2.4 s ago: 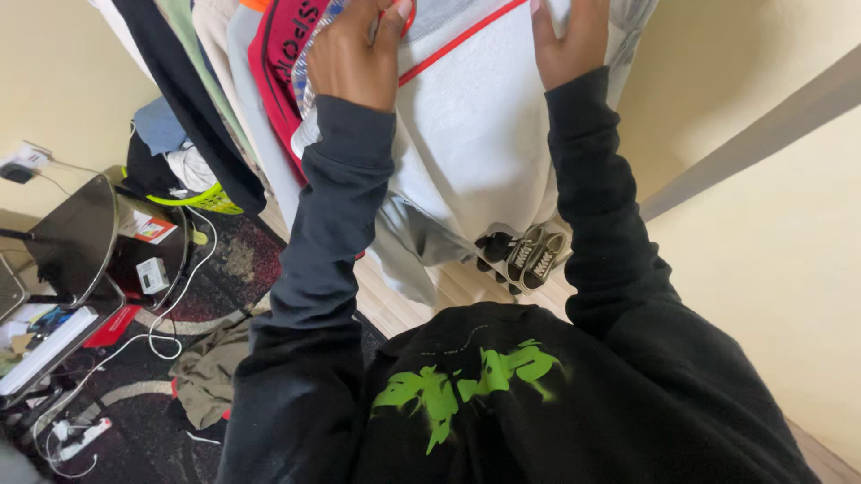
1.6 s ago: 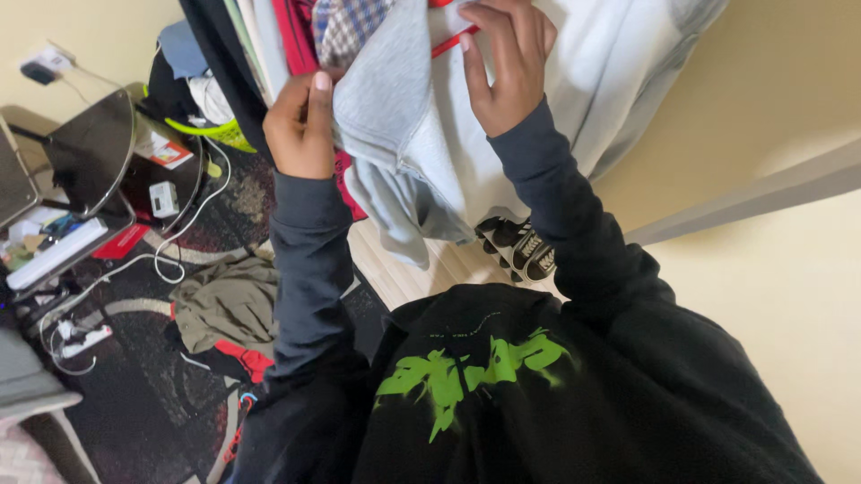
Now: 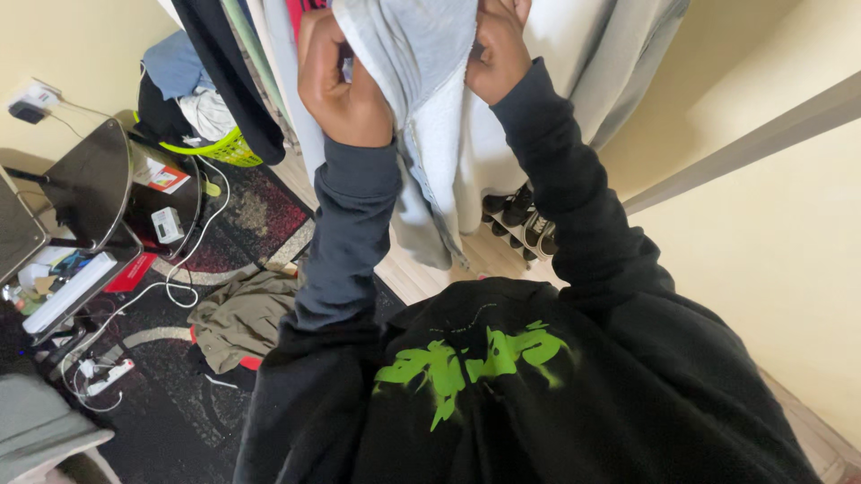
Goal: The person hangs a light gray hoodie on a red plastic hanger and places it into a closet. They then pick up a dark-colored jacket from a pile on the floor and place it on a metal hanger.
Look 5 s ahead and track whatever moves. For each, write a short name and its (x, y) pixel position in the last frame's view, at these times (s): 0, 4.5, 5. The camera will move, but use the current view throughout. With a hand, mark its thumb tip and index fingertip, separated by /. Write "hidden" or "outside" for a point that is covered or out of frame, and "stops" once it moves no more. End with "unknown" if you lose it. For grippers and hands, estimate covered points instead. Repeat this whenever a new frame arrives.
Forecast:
light gray hoodie: (428, 101) (469, 126) (448, 138)
left hand: (369, 41)/(368, 30) (453, 70)/(438, 19) (406, 103)/(393, 86)

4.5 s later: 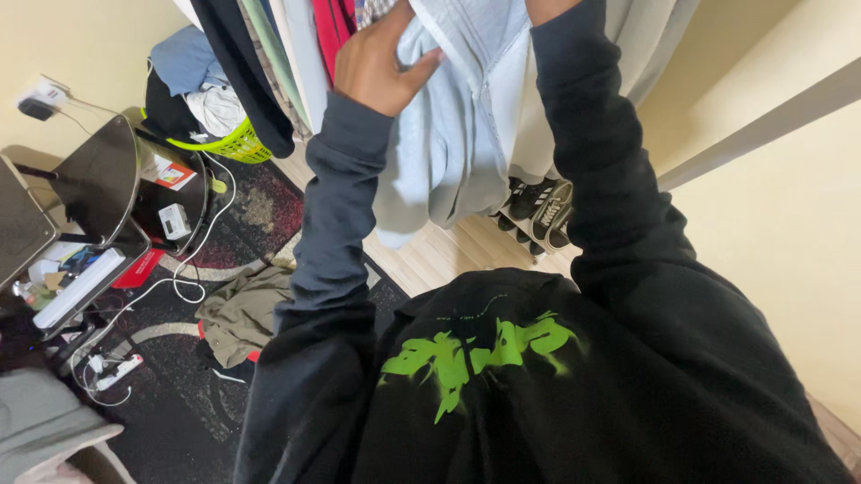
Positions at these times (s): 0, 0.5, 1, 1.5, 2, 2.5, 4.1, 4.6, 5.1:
light gray hoodie: (455, 114) (428, 130) (409, 136) (440, 136) (429, 138) (445, 127) (504, 89) (500, 81) (475, 119)
blue plaid shirt: (374, 11) (374, 11) (374, 11) (374, 11) (374, 11) (374, 11) (374, 11) (374, 11) (408, 6)
left hand: (436, 55)/(418, 1) (390, 91)/(376, 74) (363, 118)/(352, 124) (407, 170)/(397, 169) (371, 192)/(366, 184) (402, 196)/(382, 202) (491, 21)/outside outside (381, 19)/outside

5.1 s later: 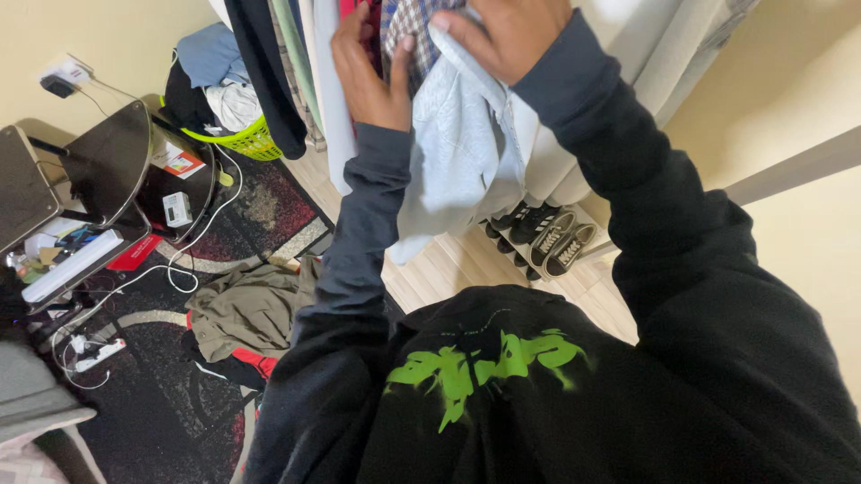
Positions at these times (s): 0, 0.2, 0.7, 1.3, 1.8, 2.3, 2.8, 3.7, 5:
light gray hoodie: (460, 148) (463, 148) (492, 161) (497, 166) (497, 174) (690, 174) stops
blue plaid shirt: (414, 34) (420, 47) (469, 80) (468, 88) (466, 110) (672, 122) stops
left hand: (403, 41)/(368, 16) (421, 75)/(404, 76) (461, 136)/(450, 128) (455, 168)/(451, 159) (450, 178)/(446, 168) (448, 83)/(429, 44) (406, 4)/outside (468, 18)/outside outside
right hand: (447, 26)/(459, 2) (450, 46)/(463, 22) (514, 34)/(534, 56) (516, 40)/(513, 37) (458, 55)/(474, 41) (463, 56)/(466, 43) (479, 41)/(482, 29) (515, 46)/(539, 15) (542, 34)/(559, 2)

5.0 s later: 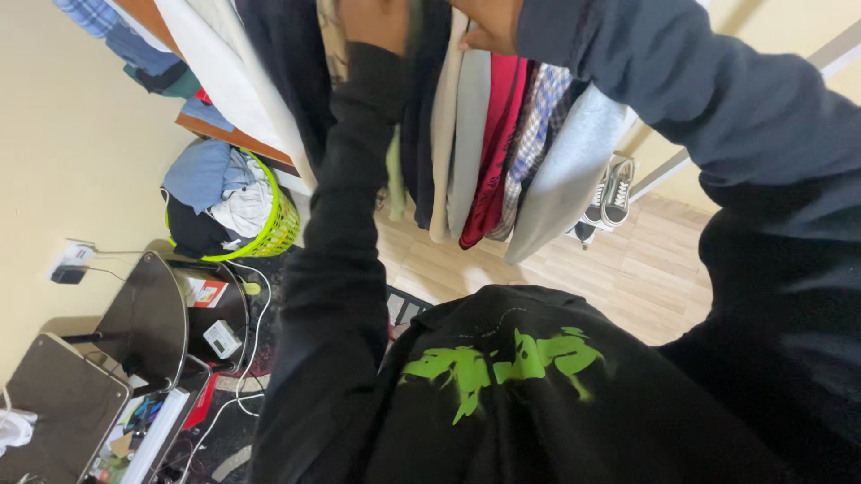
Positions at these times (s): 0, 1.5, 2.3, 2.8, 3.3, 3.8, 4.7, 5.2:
blue plaid shirt: (538, 128) (538, 128) (538, 128) (538, 128) (538, 128) (538, 128) (586, 86) (564, 101)
red sport jacket with black lettering: (499, 134) (499, 134) (499, 134) (499, 134) (494, 154) (487, 171) (512, 93) (473, 124)
sage green garment: (396, 161) (429, 56) (422, 68) (422, 80) (388, 90) stops
left hand: outside (425, 81)/(397, 40) (411, 101)/(403, 79) (413, 114)/(397, 93) (479, 96)/(470, 73) (512, 52)/(492, 28) (490, 146)/(472, 114) (464, 199)/(449, 194)
right hand: (451, 49)/(453, 16) (453, 113)/(447, 80) (488, 69)/(466, 33) (491, 100)/(469, 71) (493, 91)/(513, 56) (481, 95)/(515, 51) (555, 157)/(557, 127) (563, 159)/(559, 134)

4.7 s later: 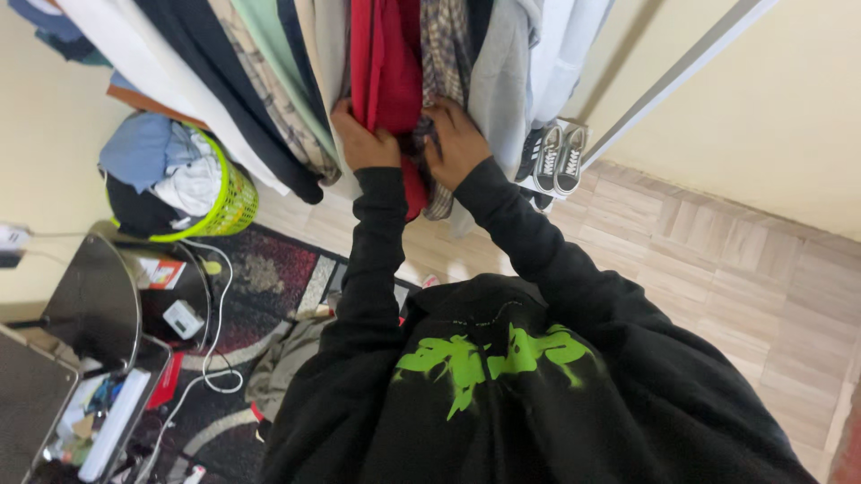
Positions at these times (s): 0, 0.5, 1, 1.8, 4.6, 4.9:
light gray hoodie: (502, 87) (502, 87) (502, 87) (496, 63) (462, 123) (449, 139)
blue plaid shirt: (445, 67) (427, 85) (410, 91) (410, 91) (367, 126) (367, 126)
red sport jacket with black lettering: (387, 74) (372, 104) (367, 86) (339, 168) stops
left hand: (374, 130)/(346, 99) (371, 182)/(356, 177) (367, 103)/(361, 94) (370, 134)/(363, 120) (427, 122)/(386, 123) (409, 151)/(394, 153)
right hand: (430, 140)/(426, 111) (439, 141)/(429, 117) (418, 135)/(416, 85) (462, 110)/(461, 75) unknown

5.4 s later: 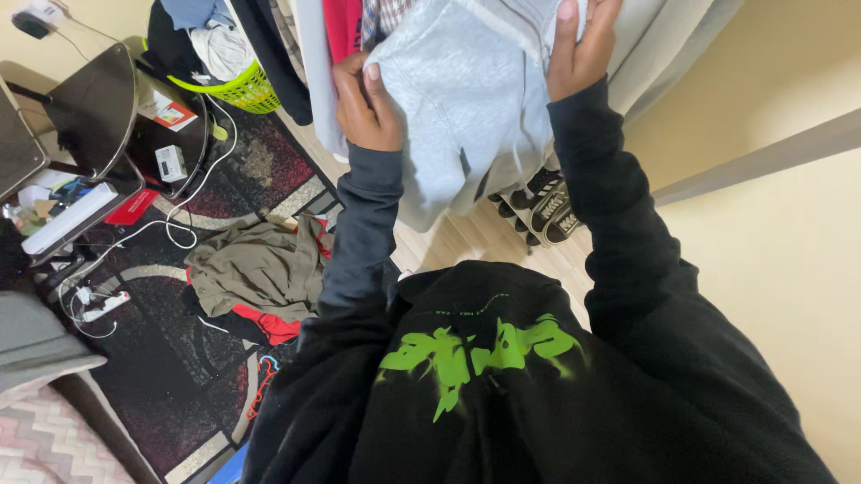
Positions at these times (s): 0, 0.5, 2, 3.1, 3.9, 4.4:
light gray hoodie: (460, 108) (465, 114) (462, 174) hidden hidden hidden
left hand: (369, 67)/(368, 59) (398, 109)/(387, 95) (332, 308)/(300, 286) outside outside outside
right hand: (567, 7)/outside (555, 55)/(587, 27) (366, 276)/(331, 252) (241, 430)/(194, 442) (248, 446)/(207, 461) outside

